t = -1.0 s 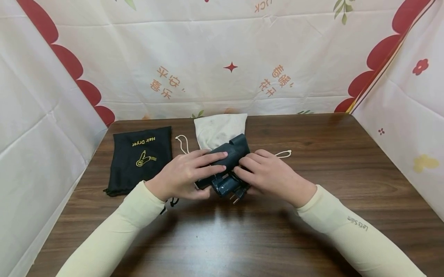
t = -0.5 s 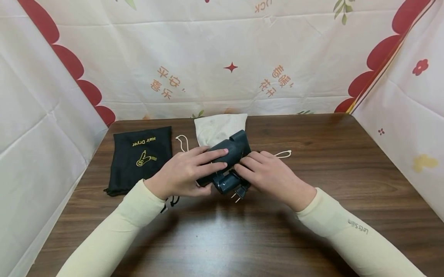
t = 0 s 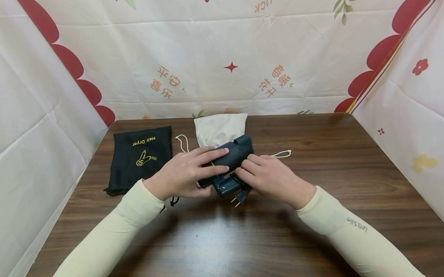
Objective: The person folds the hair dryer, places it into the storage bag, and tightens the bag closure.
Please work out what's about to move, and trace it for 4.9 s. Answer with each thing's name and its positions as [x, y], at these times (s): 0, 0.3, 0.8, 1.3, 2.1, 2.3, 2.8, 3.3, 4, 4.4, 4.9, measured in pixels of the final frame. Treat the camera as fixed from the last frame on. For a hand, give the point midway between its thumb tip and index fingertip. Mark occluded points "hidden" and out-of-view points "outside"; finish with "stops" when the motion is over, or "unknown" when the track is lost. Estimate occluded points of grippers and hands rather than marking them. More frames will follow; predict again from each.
dark teal folding hair dryer: [227, 163] [229, 161] [235, 157] [233, 156] [234, 157] [233, 159] [230, 159] [220, 165] [205, 170] [199, 172] [191, 172]
black drawstring bag with yellow print: [141, 160] [141, 160] [141, 160] [143, 157] [145, 158] [145, 157] [148, 157] [152, 158] [155, 160] stops
left hand: [227, 176] [219, 170] [170, 165] [151, 184] [149, 162] [149, 157] [155, 154] [156, 152] [165, 156] [169, 156] [174, 158]
right hand: [249, 179] [250, 179] [255, 176] [253, 176] [254, 176] [254, 178] [250, 178] [240, 184] [224, 189] [217, 192] [208, 192]

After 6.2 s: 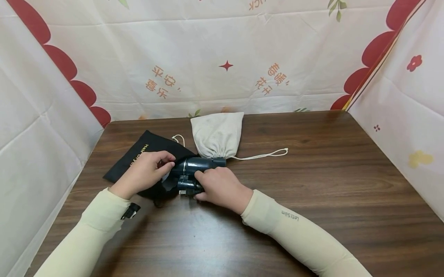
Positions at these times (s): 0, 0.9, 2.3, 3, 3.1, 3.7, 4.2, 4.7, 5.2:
dark teal folding hair dryer: [192, 170] [191, 171] [186, 168] [184, 168] [184, 168] [186, 168] [186, 166] stops
left hand: [181, 164] [182, 165] [180, 164] [176, 168] [176, 168] [177, 168] [171, 169] [170, 166] [171, 161]
right hand: [207, 190] [217, 193] [206, 186] [201, 184] [200, 184] [196, 183] [195, 179] stops

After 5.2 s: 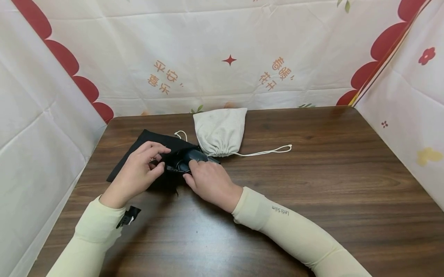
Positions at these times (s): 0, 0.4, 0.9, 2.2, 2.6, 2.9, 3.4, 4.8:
left hand: [173, 158] [171, 163] [172, 165] [185, 163] [189, 160] [189, 160] [182, 156] [182, 153]
right hand: [197, 174] [200, 182] [196, 172] [199, 180] [204, 185] [205, 189] [204, 189] [195, 180]

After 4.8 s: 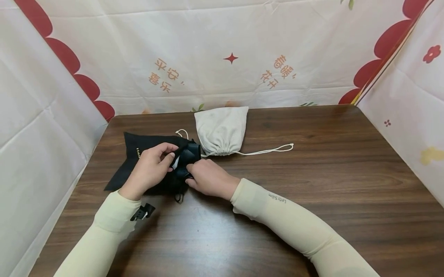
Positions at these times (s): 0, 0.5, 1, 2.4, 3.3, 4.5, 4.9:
dark teal folding hair dryer: [186, 159] [184, 163] hidden [181, 181] [168, 179] hidden hidden
black drawstring bag with yellow print: [149, 163] [151, 166] [158, 166] [154, 169] [159, 159] [167, 154] [167, 154]
left hand: [183, 152] [188, 148] [192, 151] [189, 179] [178, 182] [169, 169] [152, 177]
right hand: [196, 179] [193, 178] [193, 176] [191, 166] [187, 170] [193, 169] [205, 173]

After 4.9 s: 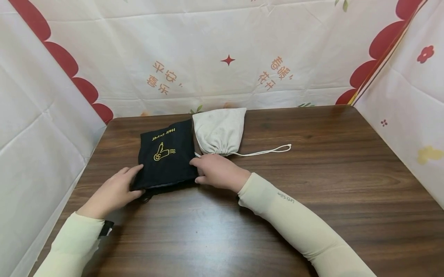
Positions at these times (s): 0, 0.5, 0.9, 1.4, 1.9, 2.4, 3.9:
left hand: [150, 178] [144, 188] [135, 193] [140, 191] [132, 193] [124, 193] [113, 183]
right hand: [203, 174] [218, 175] [216, 170] [209, 184] [213, 169] [229, 173] [257, 163]

